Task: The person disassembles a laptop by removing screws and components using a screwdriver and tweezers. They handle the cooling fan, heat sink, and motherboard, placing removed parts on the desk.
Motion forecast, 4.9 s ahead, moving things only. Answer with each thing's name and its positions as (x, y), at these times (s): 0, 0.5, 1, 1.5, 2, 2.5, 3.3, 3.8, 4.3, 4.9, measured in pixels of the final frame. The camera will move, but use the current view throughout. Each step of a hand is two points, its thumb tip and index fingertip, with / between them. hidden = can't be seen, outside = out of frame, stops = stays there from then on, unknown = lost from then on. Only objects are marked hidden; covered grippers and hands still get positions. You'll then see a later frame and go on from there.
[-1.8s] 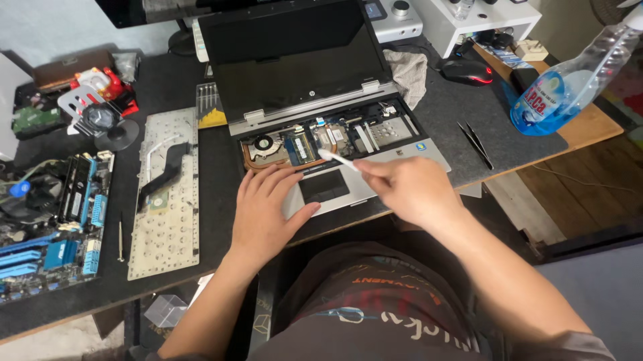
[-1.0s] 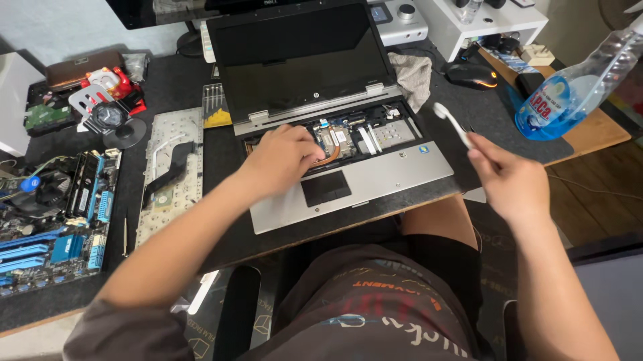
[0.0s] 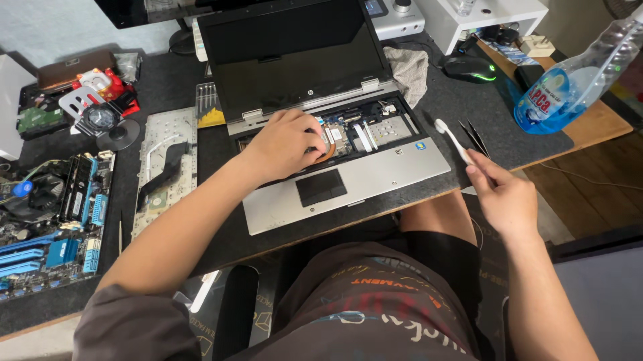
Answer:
white and pink toothbrush: (469, 162) (470, 163) (356, 170) (466, 105) (471, 117) stops
black tweezers: (475, 141) (475, 141) (475, 141) (475, 141) (475, 141) (469, 135) (371, 84) (320, 95) (315, 99) (318, 103)
left hand: (319, 151)/(317, 159) (322, 154)/(320, 157) (301, 144)/(303, 140) (313, 153)/(309, 150) (320, 154)/(318, 162) (316, 147)/(309, 160) (299, 139)/(295, 128) (300, 148)/(296, 141) stops
right hand: (472, 169)/(471, 152) (473, 170)/(474, 153) (361, 175)/(350, 166) (471, 123)/(466, 99) (467, 148)/(472, 134) (486, 127)/(486, 128) (395, 124)/(375, 118) (338, 132)/(331, 133) stops

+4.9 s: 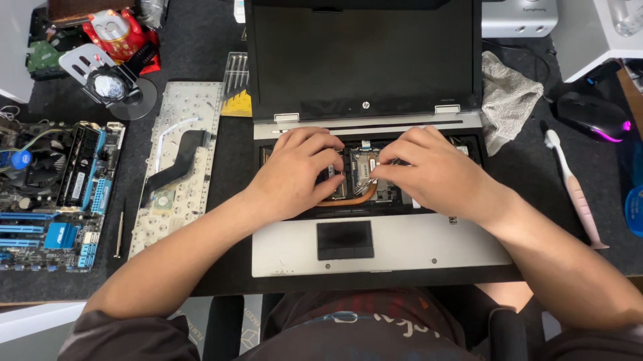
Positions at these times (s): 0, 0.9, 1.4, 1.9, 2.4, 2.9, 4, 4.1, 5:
black tweezers: (382, 174) (425, 153) (429, 147) (425, 178) (449, 175) (540, 197) (545, 204) (539, 204) (542, 210)
left hand: (341, 178)/(337, 171) (349, 191)/(351, 184) (348, 187)/(355, 165) (348, 187)/(356, 167) (341, 161)/(348, 151) (271, 208)/(271, 199) (121, 97)/(139, 102) (99, 44)/(107, 61) (246, 136)/(234, 50)
right hand: (393, 168)/(378, 174) (428, 152)/(421, 149) (431, 147)/(424, 143) (428, 178)/(421, 173) (454, 173)/(450, 167) (547, 195)/(544, 187) (542, 205)/(564, 193) (541, 205)/(560, 195) (544, 210)/(550, 205)

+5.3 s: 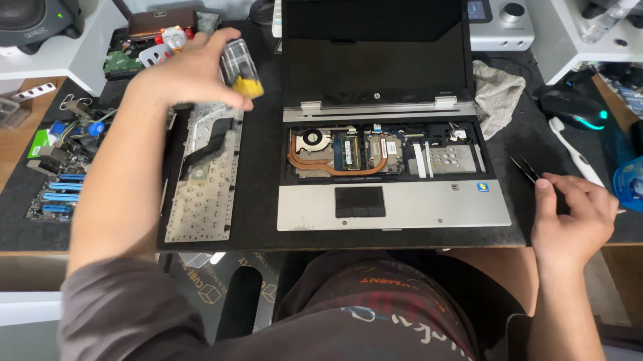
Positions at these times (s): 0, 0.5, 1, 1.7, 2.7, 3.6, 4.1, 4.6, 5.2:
yellow and black screwdriver case with clear lid: (241, 70) (332, 175) (380, 177) (379, 218) (368, 227) (338, 235) (330, 237) (350, 238) (329, 208)
left hand: (247, 110)/(237, 33) (313, 221)/(354, 129) (364, 238)/(348, 140) (379, 255)/(359, 185) (303, 198)/(391, 193) (274, 212)/(352, 186) (264, 216)/(344, 188) (288, 211)/(367, 186) (275, 183)/(307, 171)
right hand: (545, 180)/(549, 176) (362, 202)/(352, 170) (399, 201)/(396, 179) (386, 249)/(390, 189) (369, 262)/(364, 230) (338, 266)/(332, 243) (330, 268)/(321, 240) (345, 256)/(340, 221) (346, 157)/(347, 128)

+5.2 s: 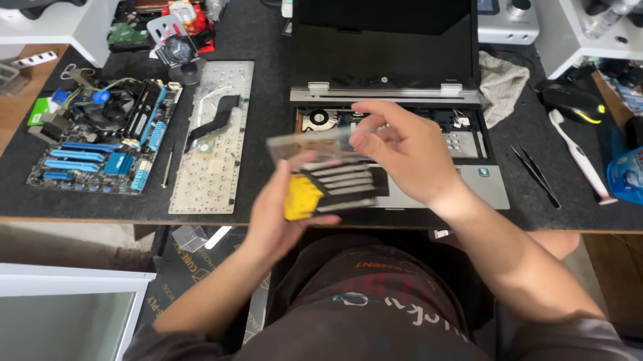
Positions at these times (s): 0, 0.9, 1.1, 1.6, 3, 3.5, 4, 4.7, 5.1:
yellow and black screwdriver case with clear lid: (334, 189) (257, 134) (254, 129) (256, 137) stops
laptop keyboard with silver back and black ribbon cable: (214, 134) (214, 134) (214, 134) (213, 132) (213, 129) (194, 114) (108, 87) (76, 97) (138, 38)
small silver precision screwdriver: (168, 166) (168, 166) (168, 166) (168, 166) hidden (336, 192) (343, 193) (344, 197) (344, 201)
left hand: (282, 162)/(313, 153) (229, 138)/(235, 134) (236, 139)/(238, 133) (229, 205)/(176, 173) (234, 195)/(171, 165) (201, 190)/(148, 138) (134, 178)/(51, 153) (127, 175)/(44, 151) (150, 129)/(86, 83)
right hand: (354, 136)/(357, 110) (262, 193)/(255, 163) (259, 185)/(253, 157) (265, 173)/(268, 167) (272, 159)/(262, 165) (316, 192)/(301, 195) (324, 196)/(308, 199) (323, 201)/(309, 201) (324, 204)/(310, 204)

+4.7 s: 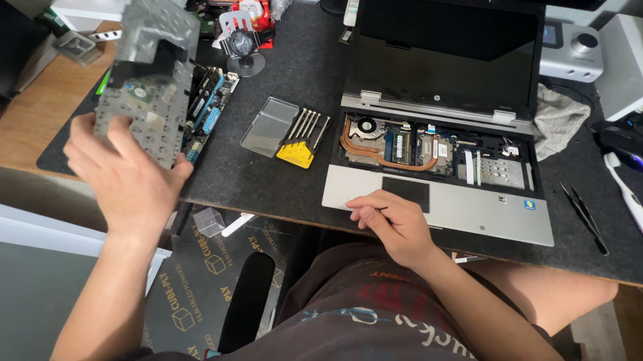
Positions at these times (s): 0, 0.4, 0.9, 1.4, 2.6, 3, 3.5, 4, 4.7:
laptop keyboard with silver back and black ribbon cable: (151, 78) (217, 32) (279, 50) (296, 49) (426, 37) (475, 31) (459, 17) (459, 14) (440, 20)
left hand: (181, 156)/(121, 123) (211, 117)/(170, 68) (266, 113)/(241, 64) (292, 90)/(264, 59) (354, 98)/(346, 49) (403, 67)/(407, 23) (377, 50)/(389, 1) (386, 36)/(396, 4) (301, 104)/(299, 97)
right hand: (364, 209)/(348, 207) (364, 212)/(348, 210) (362, 218)/(347, 213) (361, 220)/(347, 215) (370, 227)/(352, 220) (368, 237)/(353, 229) (361, 239)/(350, 230) (361, 239)/(350, 228) (365, 159)/(359, 164)

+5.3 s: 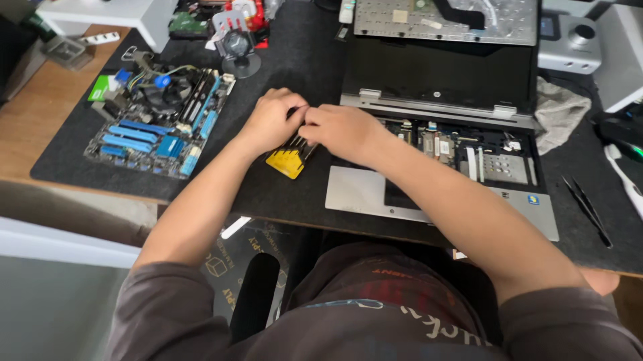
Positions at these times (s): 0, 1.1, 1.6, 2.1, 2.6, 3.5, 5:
small silver precision screwdriver: hidden hidden hidden hidden hidden (308, 148) (484, 142)
left hand: (306, 111)/(304, 111) (310, 118)/(311, 113) (322, 127)/(328, 120) (325, 128)/(325, 126) (314, 121)/(313, 116) (314, 130)/(311, 121) (425, 154)/(429, 146)
right hand: (305, 142)/(314, 136) (315, 113)/(314, 115) (344, 106)/(339, 106) (336, 115)/(333, 116) (318, 148)/(318, 151) (309, 151)/(316, 146) (468, 141)/(473, 159)

